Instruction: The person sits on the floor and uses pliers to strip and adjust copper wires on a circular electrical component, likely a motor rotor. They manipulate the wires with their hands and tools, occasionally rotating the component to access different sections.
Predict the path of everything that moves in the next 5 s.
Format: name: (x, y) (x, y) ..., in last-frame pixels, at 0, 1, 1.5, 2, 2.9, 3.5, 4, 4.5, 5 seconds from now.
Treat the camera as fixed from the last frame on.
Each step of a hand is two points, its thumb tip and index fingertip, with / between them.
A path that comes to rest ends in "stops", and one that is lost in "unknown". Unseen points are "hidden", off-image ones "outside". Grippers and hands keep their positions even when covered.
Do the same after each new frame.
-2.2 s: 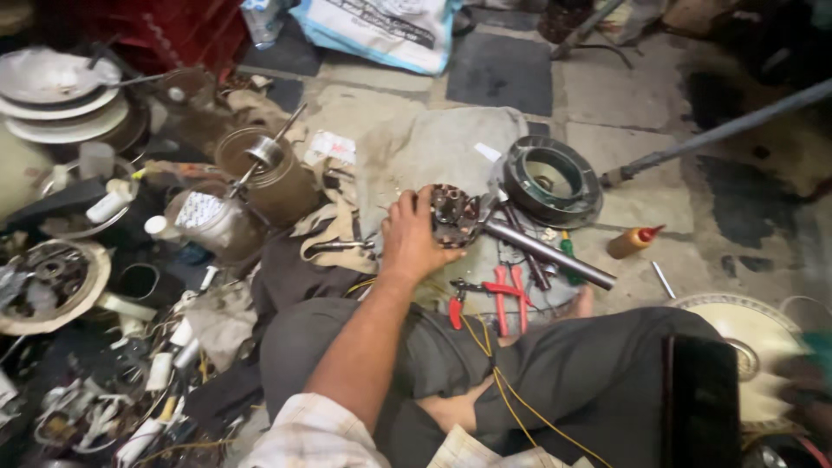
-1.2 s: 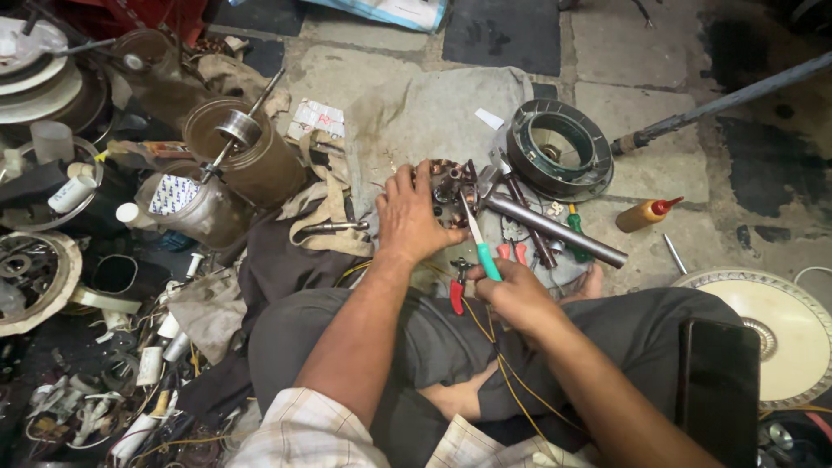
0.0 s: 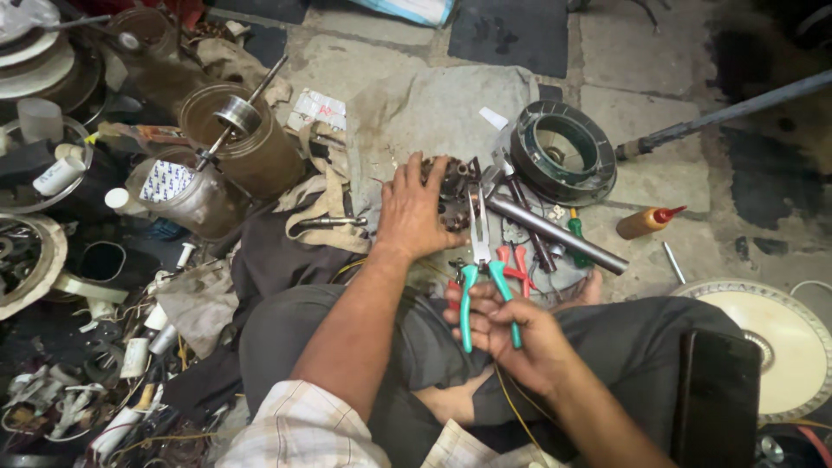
round copper-wound motor rotor with shaft: (446, 189) (421, 107) (418, 108) (422, 112) (426, 113) (433, 118) (418, 112) stops
green-handled long-nose pliers: (484, 266) (453, 227) (449, 216) (462, 224) (481, 198) (463, 223) (461, 225) (466, 219) (463, 211)
left hand: (459, 240)/(441, 156) (477, 153)/(371, 76) (475, 149)/(367, 79) (478, 153)/(370, 80) (461, 158)/(402, 76) (477, 162)/(391, 82) (474, 153)/(380, 81) (471, 151)/(412, 94) (461, 153)/(390, 78)
right hand: (496, 313)/(474, 294) (500, 288)/(456, 258) (494, 277)/(455, 250) (507, 283)/(479, 263) (490, 255)/(501, 223) (495, 276)/(466, 255) (500, 270)/(482, 256) (506, 270)/(482, 252) (461, 260)/(469, 239)

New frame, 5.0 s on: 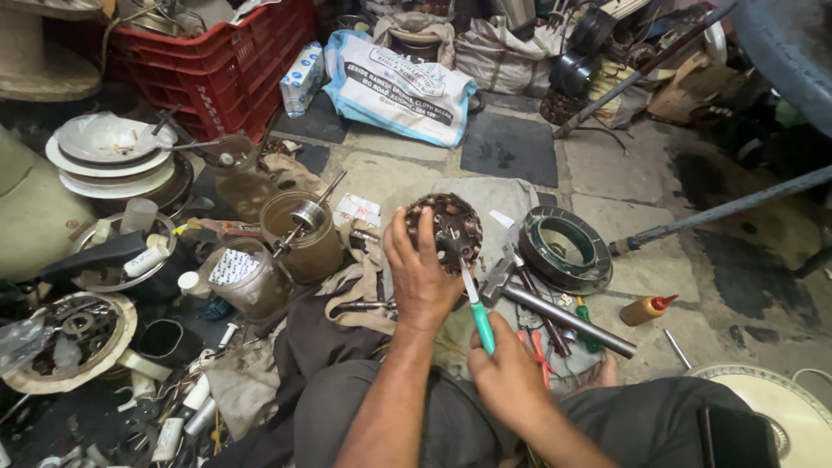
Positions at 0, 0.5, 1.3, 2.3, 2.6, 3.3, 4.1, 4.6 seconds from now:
round copper-wound motor rotor with shaft: (443, 233) (448, 237) (467, 238) (467, 238) (464, 240) (469, 240) (476, 242) (474, 247)
green-handled long-nose pliers: (477, 308) (504, 309) (505, 349) (535, 301) (544, 299) (560, 351) (552, 302) (524, 320)
left hand: (473, 261)/(424, 208) (479, 269)/(417, 208) (485, 266)/(448, 214) (479, 281)/(464, 220) (488, 278)/(449, 214) (488, 280)/(460, 222) (482, 282)/(475, 226) (497, 291)/(446, 212)
right hand: (477, 351)/(482, 333) (512, 360)/(507, 346) (530, 410)/(507, 385) (558, 346)/(544, 322) (562, 343)/(546, 337) (579, 408)/(571, 402) (577, 345)/(572, 319) (548, 372)/(538, 359)

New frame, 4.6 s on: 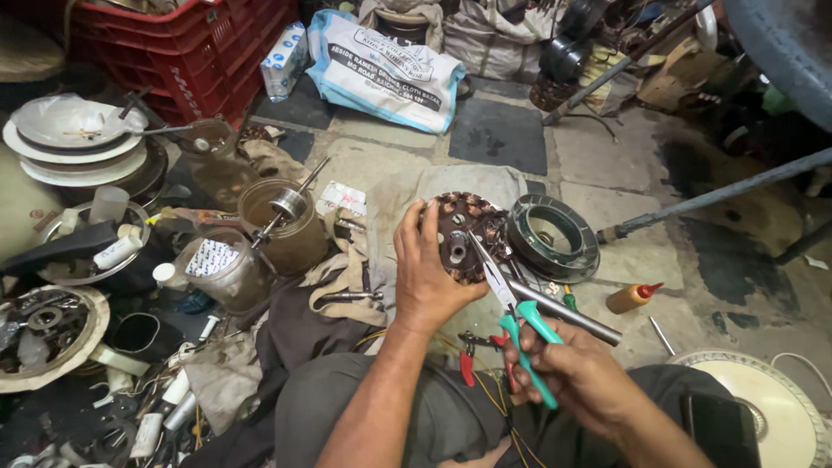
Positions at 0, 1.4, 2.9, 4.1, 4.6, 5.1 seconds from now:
green-handled long-nose pliers: (514, 311) (507, 334) (510, 330) (494, 327) (487, 319) (529, 312)
left hand: (486, 281)/(434, 201) (495, 273)/(415, 203) (492, 269)/(416, 203) (491, 272)/(412, 203) (480, 270)/(442, 207) (479, 282)/(433, 202)
right hand: (537, 362)/(527, 349) (544, 384)/(509, 364) (552, 381)/(518, 366) (527, 374)/(507, 362) (485, 372)/(483, 351) (544, 363)/(534, 348)

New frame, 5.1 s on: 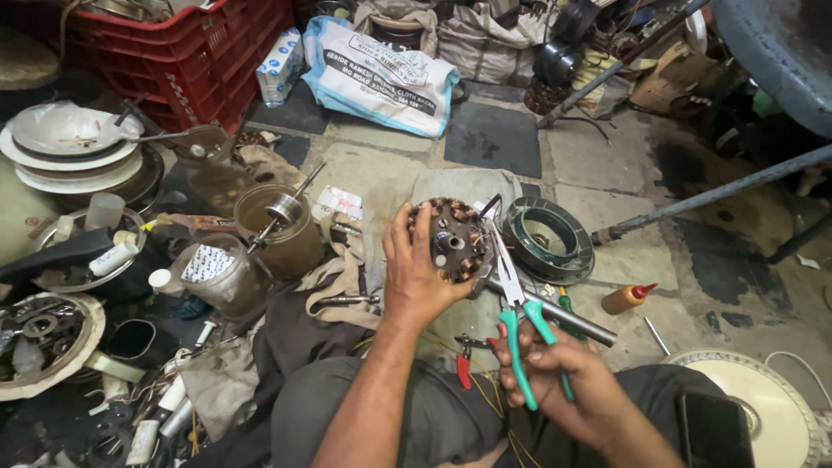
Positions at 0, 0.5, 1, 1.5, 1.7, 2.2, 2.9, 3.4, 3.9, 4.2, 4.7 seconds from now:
round copper-wound motor rotor with shaft: (450, 241) (429, 248) (455, 261) (384, 219) (372, 220) (437, 246) (480, 294) (480, 297) (480, 298) (482, 302) (479, 294)
green-handled long-nose pliers: (519, 308) (526, 356) (514, 358) (493, 370) stops
short metal pipe sleeve: hidden (447, 289) (448, 284) (449, 278) (450, 282) (469, 303) hidden hidden hidden hidden hidden
left hand: (472, 282)/(424, 203) (457, 276)/(396, 223) (472, 300)/(442, 228) (417, 231)/(370, 215) (404, 227)/(362, 219) (465, 270)/(410, 225) (489, 337)/(474, 258) (489, 335)/(476, 260) (484, 335)/(474, 259) (482, 342)/(473, 262) (486, 303)/(462, 255)
right hand: (537, 359)/(526, 345) (542, 404)/(522, 384) (510, 382)/(508, 385) (435, 306)/(457, 269) (434, 300)/(452, 280) (453, 318)/(469, 296) (485, 327)/(489, 307) (509, 320)/(506, 310) (503, 319)/(502, 309) (509, 326)/(507, 316) (524, 303)/(518, 305)

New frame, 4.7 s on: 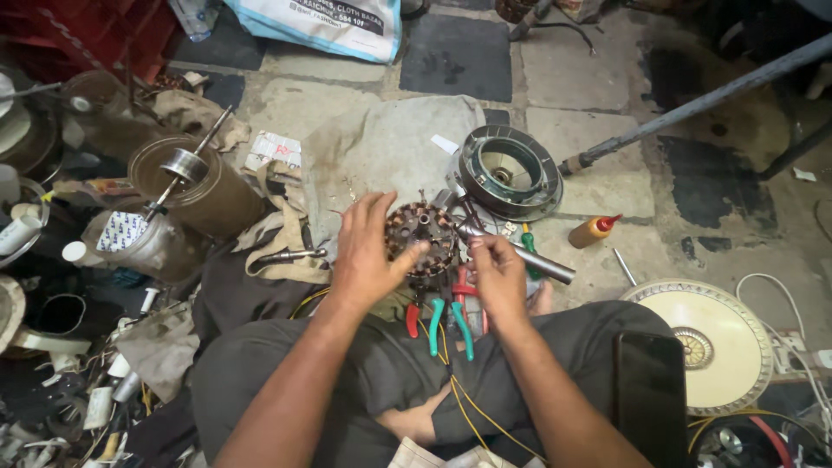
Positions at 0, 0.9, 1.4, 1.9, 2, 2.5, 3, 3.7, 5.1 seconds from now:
small red-handled wire cutter: (415, 311) (415, 311) (415, 311) (415, 311) (421, 305) (450, 279) (460, 326) (455, 325) (470, 248)
thin yellow wire: (452, 377) (452, 377) (452, 377) (452, 377) (452, 377) (452, 377) (433, 306) (469, 391) (477, 379)
left hand: (424, 250)/(394, 198) (386, 243)/(370, 238) (446, 265)/(408, 203) (434, 237)/(416, 207) (438, 242)/(416, 206) (394, 234)/(378, 213) (437, 305)/(420, 284) (448, 337)/(427, 321) (426, 237)/(416, 216)
right hand: (476, 244)/(471, 246) (422, 322)/(458, 281) (454, 299)/(473, 281) (418, 318)/(429, 297) (407, 325)/(416, 305) (422, 319)/(424, 311) (471, 345)/(468, 315) (459, 365)/(446, 330) (497, 258)/(479, 215)

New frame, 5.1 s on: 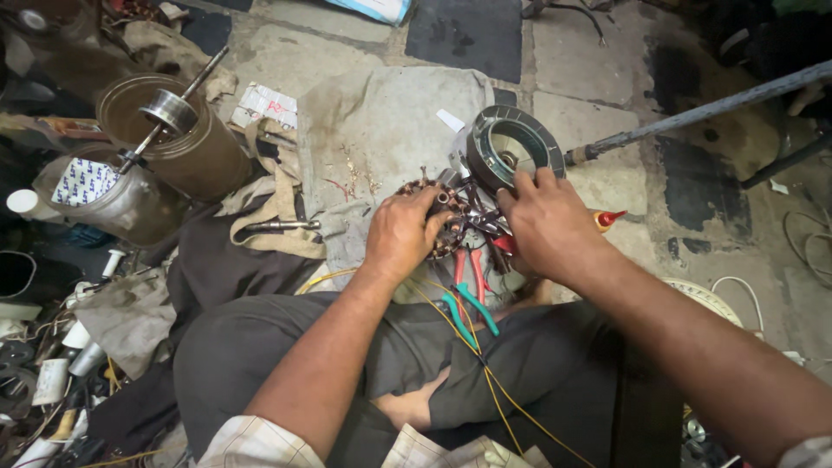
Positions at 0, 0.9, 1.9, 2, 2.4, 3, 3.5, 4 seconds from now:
small red-handled wire cutter: (495, 233) (488, 230) (504, 240) (500, 247) (488, 255) (504, 268) (479, 268) (458, 267)
left hand: (449, 216)/(440, 192) (449, 216)/(438, 193) (448, 213)/(436, 192) (448, 214)/(437, 192) (449, 214)/(437, 193) (451, 212)/(439, 183) (472, 211)/(464, 196) (466, 153)/(474, 143)
right hand: (524, 246)/(511, 198) (514, 247)/(499, 190) (520, 278)/(517, 205) (513, 282)/(511, 209) (505, 270)/(503, 215) (498, 290)/(522, 240) (464, 267)/(480, 241) (471, 207)/(470, 201)

